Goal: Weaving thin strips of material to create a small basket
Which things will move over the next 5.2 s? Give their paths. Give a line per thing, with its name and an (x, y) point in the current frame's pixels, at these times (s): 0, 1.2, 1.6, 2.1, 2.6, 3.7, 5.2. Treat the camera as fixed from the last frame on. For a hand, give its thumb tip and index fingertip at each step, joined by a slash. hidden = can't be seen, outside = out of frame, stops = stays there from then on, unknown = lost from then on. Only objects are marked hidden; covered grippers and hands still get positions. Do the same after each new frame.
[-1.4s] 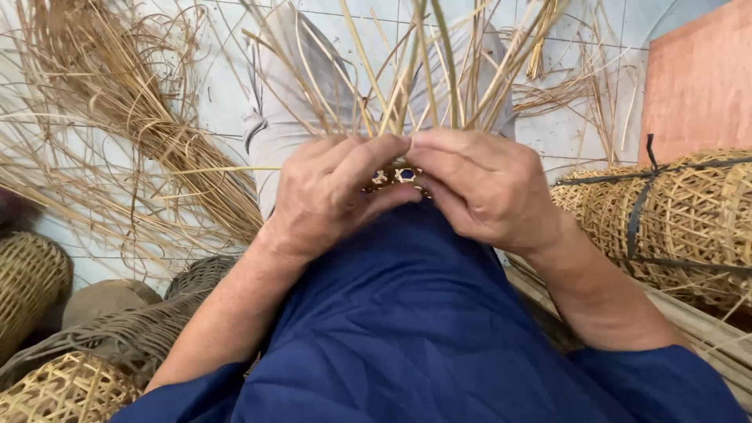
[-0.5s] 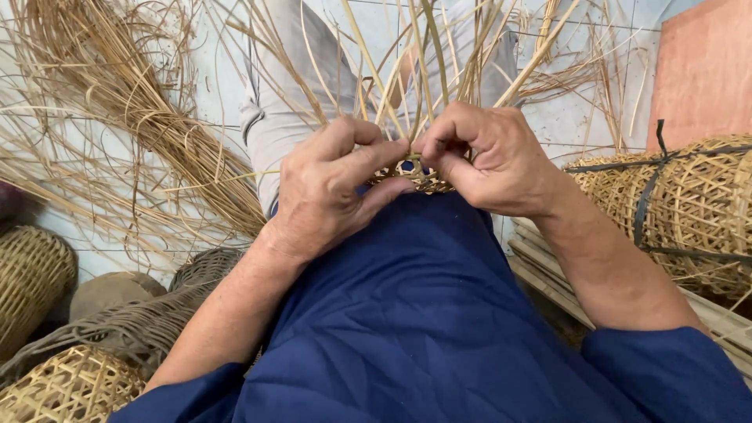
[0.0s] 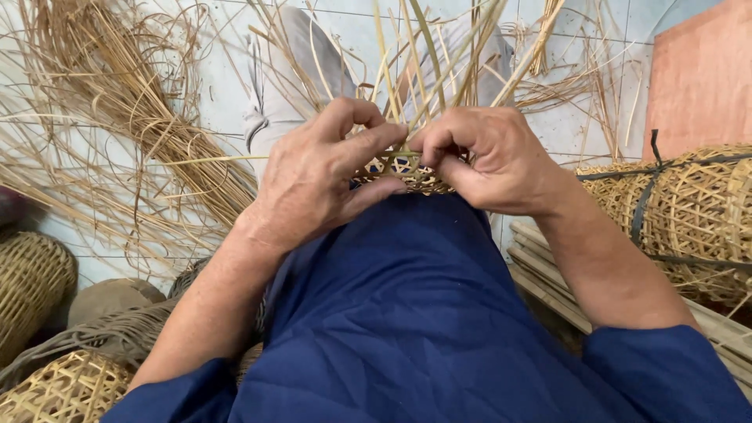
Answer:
small partly woven bamboo basket: (402, 168) (408, 156) (407, 166) (398, 171) (386, 181) (391, 189) (396, 169)
left hand: (407, 183)/(401, 131) (397, 179)/(394, 110) (410, 188)/(406, 122) (358, 198)/(355, 168) (408, 131)/(401, 116) (329, 167)/(336, 142) unknown
right hand: (436, 157)/(426, 164) (465, 102)/(452, 97) (423, 154)/(413, 147) (427, 152)/(426, 159) (420, 171)/(415, 178) (404, 174)/(397, 189) (410, 166)/(414, 164)

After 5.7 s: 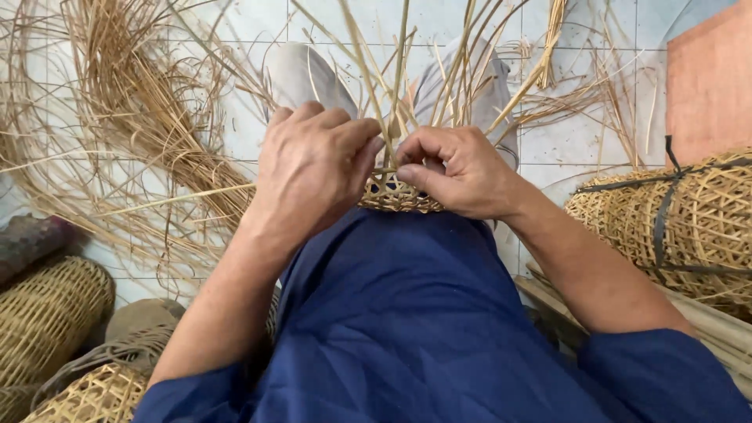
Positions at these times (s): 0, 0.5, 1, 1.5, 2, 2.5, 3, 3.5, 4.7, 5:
small partly woven bamboo basket: (391, 188) (393, 187) (400, 194) (406, 192) (397, 192) (397, 174) (393, 143) (374, 108) (395, 142) (392, 141)
left hand: (382, 143)/(368, 142) (392, 137)/(380, 137) (378, 177)/(381, 146) (388, 184)/(386, 173) (396, 213)/(383, 170) (374, 188)/(358, 155) (370, 169)/(357, 148) (331, 187)/(351, 174) (348, 201)/(355, 190) (347, 219)/(350, 186)
right hand: (400, 172)/(400, 169) (396, 168)/(395, 166) (393, 167)/(392, 165) (400, 170)/(389, 138) (394, 172)/(384, 135) (511, 144)/(526, 124) (464, 113)/(434, 116) (421, 63)/(382, 43) (437, 95)/(397, 101) (441, 85)/(400, 91)

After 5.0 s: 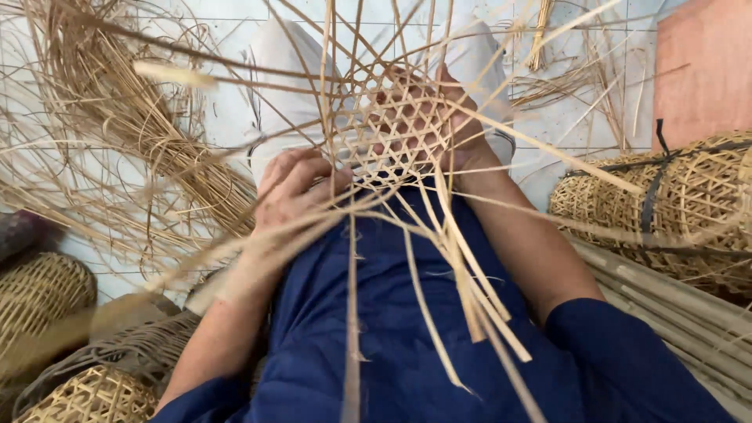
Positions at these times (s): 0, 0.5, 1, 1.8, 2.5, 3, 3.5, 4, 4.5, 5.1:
small partly woven bamboo basket: (390, 129) (377, 111) (370, 121) (371, 121) (363, 119) (366, 117) (371, 122) (373, 116) (383, 114) (388, 95)
left hand: (345, 212)/(347, 177) (299, 122)/(271, 89) (331, 159)/(321, 113) (340, 158)/(349, 139) (335, 153)/(318, 106) (330, 165)/(314, 104) (293, 112)/(320, 91) (315, 129)/(314, 102) (337, 140)/(316, 106) (350, 144)/(324, 105)
right hand: (441, 68)/(398, 75) (441, 121)/(434, 107) (433, 143)/(417, 68) (426, 113)/(412, 85) (433, 123)/(411, 84) (433, 126)/(413, 75) (435, 123)/(405, 83) (429, 101)/(404, 86) (436, 93)/(408, 96) (446, 108)/(405, 119)

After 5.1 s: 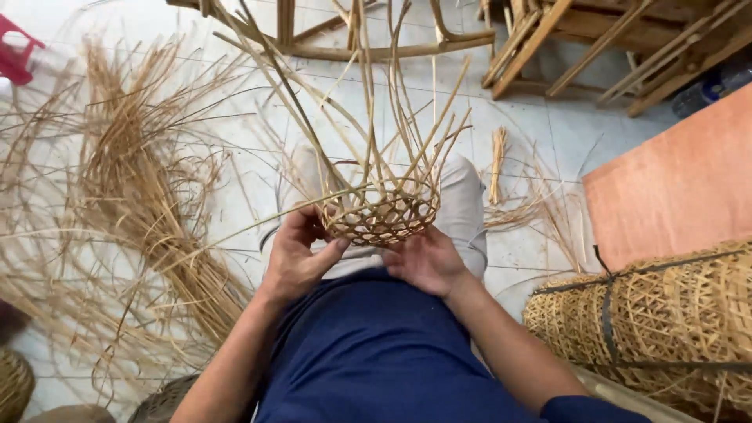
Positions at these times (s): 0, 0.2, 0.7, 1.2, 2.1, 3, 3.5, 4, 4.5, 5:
small partly woven bamboo basket: (380, 211) (369, 219) (380, 242) (368, 250) (393, 255) (396, 257) (391, 259) (390, 266) (385, 267) (394, 269)
left hand: (349, 244)/(331, 214) (340, 251)/(327, 223) (353, 260)/(339, 239) (331, 282)/(333, 268) (382, 255)/(382, 230) (384, 260)/(383, 236) (382, 261)/(379, 236) (383, 263)/(384, 242) (388, 266)/(386, 248) (391, 276)/(386, 258)
right hand: (423, 224)/(392, 230) (440, 227)/(435, 217) (398, 238)/(398, 202) (382, 243)/(380, 228) (407, 234)/(405, 179) (418, 232)/(422, 240) (396, 263)/(399, 244) (392, 259)/(398, 257) (386, 256)/(408, 258) (396, 268)/(416, 255)

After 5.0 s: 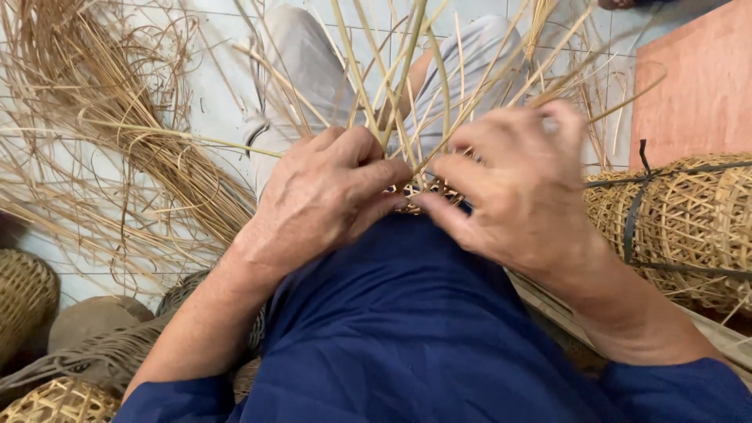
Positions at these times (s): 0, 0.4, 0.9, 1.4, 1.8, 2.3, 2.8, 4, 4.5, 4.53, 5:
small partly woven bamboo basket: (414, 188) (398, 179) (409, 177) (408, 182) (406, 181) (408, 171) (417, 179) (417, 185) (424, 192) (423, 193) (420, 184)
left hand: (410, 198)/(403, 173) (410, 189)/(390, 140) (390, 164)/(386, 144) (397, 173)/(400, 144) (381, 172)/(379, 138) (394, 174)/(373, 146) (405, 186)/(403, 128) (406, 195)/(401, 161) (411, 188)/(403, 170) (410, 185)/(402, 170) (407, 150)/(381, 146)
right hand: (416, 186)/(445, 169) (415, 165)/(405, 146) (425, 154)/(416, 148) (430, 162)/(399, 144) (442, 159)/(410, 143) (461, 133)/(417, 114) (445, 159)/(434, 155) (434, 165)/(404, 135) (446, 178)/(443, 177) (444, 177)/(435, 178) (426, 164)/(430, 164)

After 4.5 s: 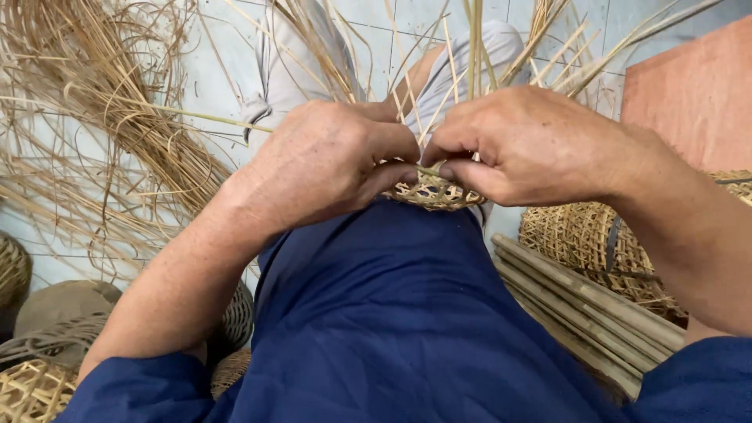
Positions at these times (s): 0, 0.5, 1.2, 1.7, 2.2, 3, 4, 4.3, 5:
small partly woven bamboo basket: (429, 186) (426, 177) (407, 140) (396, 132) (395, 130) (403, 146) stops
left hand: (417, 176)/(410, 161) (417, 141)/(392, 135) (389, 149)/(384, 115) (376, 140)/(382, 90) (357, 134)/(354, 126) (378, 115)/(377, 125) (409, 120)/(402, 118) (409, 121)/(410, 114) (388, 114)/(380, 112)
right hand: (450, 171)/(440, 172) (433, 158)/(436, 158) (402, 116)/(396, 123) (395, 109)/(391, 115) (406, 106)/(402, 112) (404, 134)/(403, 140) (410, 130)/(411, 142) (414, 138)/(413, 145) (414, 141)/(410, 144)

